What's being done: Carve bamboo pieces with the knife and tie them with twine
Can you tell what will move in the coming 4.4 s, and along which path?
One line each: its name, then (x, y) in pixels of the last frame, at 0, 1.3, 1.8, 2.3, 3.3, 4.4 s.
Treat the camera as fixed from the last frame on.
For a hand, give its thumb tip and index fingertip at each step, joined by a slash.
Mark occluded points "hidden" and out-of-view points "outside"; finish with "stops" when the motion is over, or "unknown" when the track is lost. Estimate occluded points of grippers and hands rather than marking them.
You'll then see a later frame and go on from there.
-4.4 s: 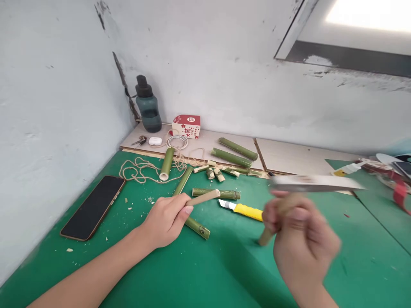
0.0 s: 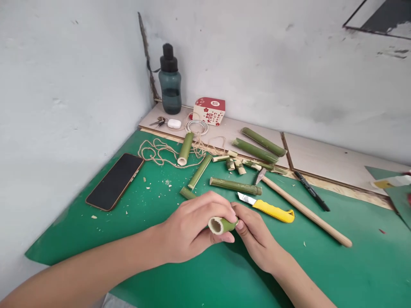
small wooden-handled carving chisel: hidden hidden hidden hidden (235, 204) (227, 209)
short bamboo tube with peeled ends: (222, 225) (216, 260) (214, 254) (203, 227) (124, 210) (154, 222)
left hand: (235, 242)/(239, 224) (234, 255)/(244, 260) (239, 260)/(234, 244) (233, 254)/(226, 229) (146, 215)/(146, 211) (147, 209)/(153, 208)

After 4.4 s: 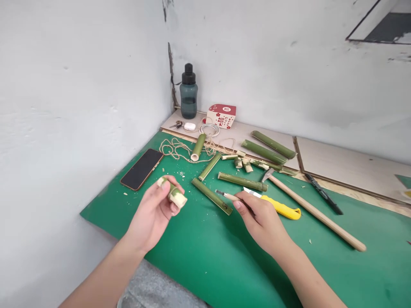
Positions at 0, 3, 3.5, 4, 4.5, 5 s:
small wooden-handled carving chisel: (232, 198) hidden (248, 200) stops
short bamboo tube with peeled ends: (173, 193) hidden (177, 235) (177, 235) (177, 235) (247, 195)
left hand: (170, 182)/(173, 184) (211, 209)/(212, 179) (203, 153)/(230, 118) (158, 224)/(238, 157) (174, 216)/(183, 184) (223, 198)/(238, 179)
right hand: (235, 201)/(234, 207) (249, 180)/(231, 167) (274, 206)/(245, 140) (185, 287)/(176, 225) (224, 212)/(214, 204) (254, 195)/(245, 186)

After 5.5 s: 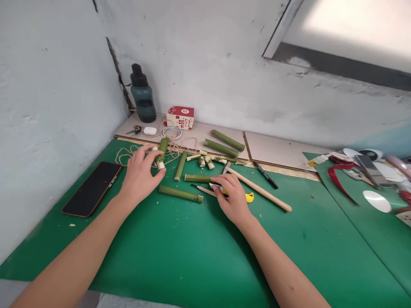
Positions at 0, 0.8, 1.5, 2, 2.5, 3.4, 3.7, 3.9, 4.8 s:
small wooden-handled carving chisel: (207, 191) (207, 191) (207, 191) (207, 191) (207, 191) (216, 181) (216, 185) (217, 184) (221, 187)
long bamboo tube with peeled ends: (180, 194) (202, 184) (200, 186) (212, 199) (193, 209) (186, 201) (190, 196) (193, 198) (175, 167)
length of jute twine: (182, 147) (182, 147) (182, 147) (182, 147) (182, 147) (182, 147) (182, 147) (182, 147) (215, 54)
left hand: (162, 167)/(163, 154) (190, 188)/(191, 184) (184, 189)/(188, 181) (200, 216)/(204, 205) (191, 211)/(196, 202) (189, 201)/(188, 198) (187, 200)/(195, 193) (190, 206)/(194, 192) (168, 175)/(176, 174)
right hand: (216, 185)/(210, 180) (225, 183)/(223, 178) (221, 185)/(221, 179) (226, 185)/(230, 173) (210, 197)/(205, 190) (226, 187)/(217, 182) (222, 187)/(216, 181) (220, 181)/(214, 177) outside

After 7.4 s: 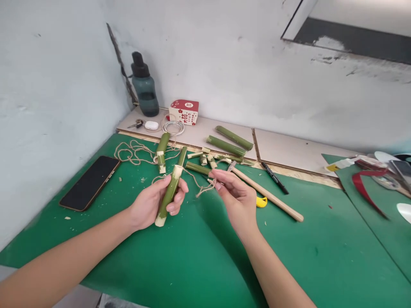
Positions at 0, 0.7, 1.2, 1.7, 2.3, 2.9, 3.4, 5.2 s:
long bamboo tube with peeled ends: (169, 196) (168, 200) (175, 196) (164, 186) (157, 178) (105, 173) hidden hidden
yellow utility knife: (259, 202) (244, 195) (242, 193) (248, 190) (201, 207) (192, 200) (135, 234) (161, 217)
left hand: (173, 175)/(184, 189) (172, 175)/(182, 194) (179, 189)/(191, 185) (166, 169)/(172, 172) (155, 162)/(163, 165) (96, 158)/(113, 158) unknown
right hand: (213, 184)/(213, 175) (223, 188)/(219, 184) (235, 195)/(235, 191) (240, 188)/(237, 186) (198, 209)/(196, 202) (192, 197)/(189, 194) (144, 232)/(144, 228) (156, 194)/(156, 197)

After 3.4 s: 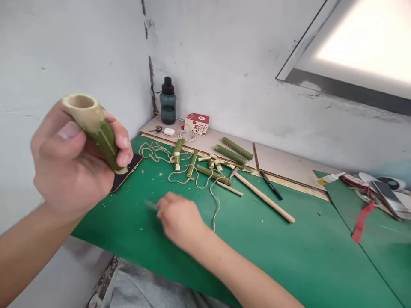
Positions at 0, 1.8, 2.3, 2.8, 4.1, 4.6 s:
long bamboo tube with peeled ends: (100, 133) (94, 147) (112, 133) (127, 121) (189, 178) (188, 174)
yellow utility knife: (161, 210) (181, 201) (107, 306) outside (231, 184) (232, 192)
left hand: (95, 122)/(107, 122) (82, 132)/(96, 128) unknown
right hand: (164, 213)/(163, 211) (174, 185)/(173, 187) (69, 304)/(85, 297) (35, 305)/(76, 293) (222, 181)/(230, 175) (220, 187)/(234, 188)

